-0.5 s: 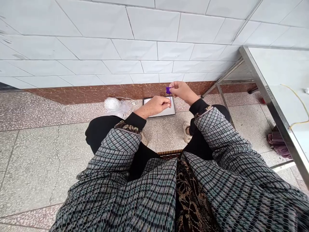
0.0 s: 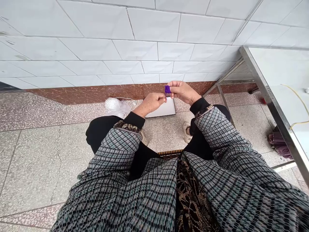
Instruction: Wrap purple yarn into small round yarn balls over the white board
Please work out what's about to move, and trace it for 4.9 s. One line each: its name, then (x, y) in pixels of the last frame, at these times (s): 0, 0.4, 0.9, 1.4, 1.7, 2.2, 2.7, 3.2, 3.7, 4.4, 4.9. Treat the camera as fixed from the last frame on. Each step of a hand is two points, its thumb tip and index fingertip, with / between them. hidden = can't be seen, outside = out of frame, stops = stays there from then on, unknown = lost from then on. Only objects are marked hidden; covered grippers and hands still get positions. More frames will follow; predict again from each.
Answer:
small purple yarn bundle: (168, 90) (165, 102) (166, 86) (163, 86) (163, 88) (164, 95) (165, 101) (166, 94) (167, 93) (168, 97) (168, 106)
left hand: (165, 100)/(165, 104) (161, 95)/(163, 98) (165, 90)/(166, 92) (162, 89)/(163, 92) (162, 91)/(162, 94) (162, 97)/(162, 98) (162, 97)/(160, 100) (163, 102)/(164, 105) (167, 105)/(167, 109) (165, 102)/(165, 106) (162, 102)/(162, 106)
right hand: (163, 90)/(167, 89) (167, 106)/(165, 104) (161, 82)/(168, 86) (161, 86)/(166, 86) (161, 89)/(164, 88) (162, 96)/(165, 94) (165, 104)/(167, 101) (163, 95)/(166, 94) (165, 94)/(170, 94) (167, 99)/(169, 98) (167, 107)/(168, 107)

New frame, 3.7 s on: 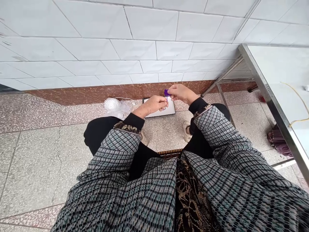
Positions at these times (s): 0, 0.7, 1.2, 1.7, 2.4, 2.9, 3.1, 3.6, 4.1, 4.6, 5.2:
small purple yarn bundle: (166, 92) (167, 97) (167, 106) (167, 91) (167, 89) (168, 103) (167, 89) (168, 104) (167, 99) (166, 88) (163, 91)
left hand: (166, 105)/(166, 108) (164, 102)/(164, 105) (161, 102)/(161, 106) (165, 103)/(166, 107) (165, 103)/(165, 107) (163, 100)/(163, 105) (165, 101)/(165, 105) (163, 100)/(163, 104) (163, 100)/(163, 105) (165, 95)/(167, 99) (162, 92)/(163, 94)
right hand: (164, 94)/(169, 94) (167, 99)/(168, 98) (166, 107)/(168, 106) (165, 90)/(169, 91) (165, 89)/(170, 90) (170, 104)/(171, 103) (166, 91)/(170, 91) (169, 106)/(170, 105) (165, 100)/(168, 98) (166, 89)/(168, 89) (162, 93)/(164, 91)

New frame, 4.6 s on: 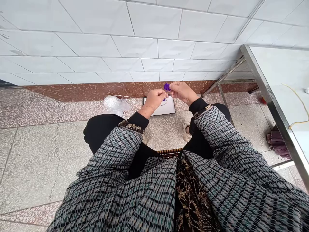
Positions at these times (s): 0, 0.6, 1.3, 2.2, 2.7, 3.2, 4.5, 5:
small purple yarn bundle: (167, 87) (164, 90) (168, 93) (168, 96) (168, 91) (168, 104) (167, 103) (167, 93)
left hand: (166, 94)/(168, 98) (163, 91)/(164, 93) (162, 98)/(163, 101) (165, 101)/(164, 105) (166, 100)/(166, 104) (165, 100)/(162, 104) (164, 99)/(163, 103) (165, 103)/(165, 105)
right hand: (167, 88)/(169, 89) (163, 92)/(165, 90) (165, 95)/(167, 93) (165, 98)/(167, 97) (166, 92)/(171, 90) (167, 107)/(170, 106) (165, 105)/(165, 102) (165, 94)/(166, 91)

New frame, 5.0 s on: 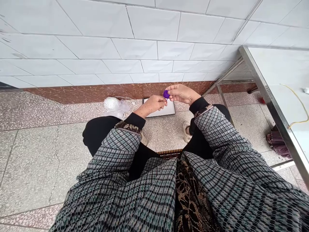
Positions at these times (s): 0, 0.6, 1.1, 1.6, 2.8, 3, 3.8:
small purple yarn bundle: (167, 94) (169, 88) (168, 102) (167, 97) (163, 91) (164, 93) (168, 105)
left hand: (164, 104)/(165, 106) (166, 102)/(165, 106) (164, 100)/(164, 104) (164, 100)/(163, 103) (161, 95)/(160, 94) (162, 96)/(161, 95) (165, 99)/(162, 103)
right hand: (165, 95)/(166, 92) (167, 88)/(171, 89) (169, 104)/(170, 103) (164, 97)/(167, 96) (161, 90)/(165, 90) (162, 93)/(165, 93) (168, 106)/(168, 105)

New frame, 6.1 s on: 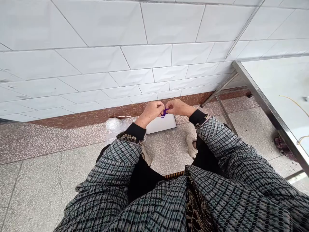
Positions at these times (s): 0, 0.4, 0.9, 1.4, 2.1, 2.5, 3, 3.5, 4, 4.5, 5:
small purple yarn bundle: (165, 111) (168, 103) (168, 113) (169, 101) (169, 101) (169, 114) (167, 105) (165, 106) (168, 115) (167, 101) (169, 110)
left hand: (162, 109)/(164, 111) (166, 107)/(166, 111) (165, 112)/(163, 116) (166, 112)/(167, 116) (166, 112)/(166, 116) (165, 113)/(163, 117) (165, 113)/(166, 117) (164, 115)/(161, 118) (163, 113)/(162, 116) (165, 112)/(166, 116) (164, 113)/(164, 116)
right hand: (167, 112)/(168, 112) (167, 103)/(168, 102) (166, 114)/(168, 113) (168, 100)/(169, 101) (168, 101)/(169, 101) (168, 116)/(168, 114) (166, 104)/(167, 103) (164, 107)/(164, 107) (167, 117)/(169, 116) (166, 101)/(167, 100) (170, 112)/(170, 112)

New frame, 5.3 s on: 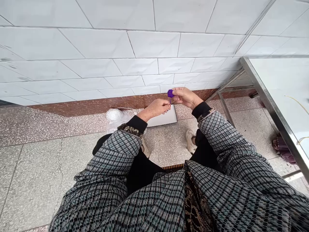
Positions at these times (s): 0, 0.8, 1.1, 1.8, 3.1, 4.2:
small purple yarn bundle: (170, 93) (170, 96) (171, 107) (169, 92) (171, 105) (171, 94)
right hand: (169, 94)/(172, 94) (167, 96)/(169, 95) (171, 109)/(170, 106) (168, 92)/(169, 92) (169, 106)/(168, 104) (169, 93)/(173, 94)

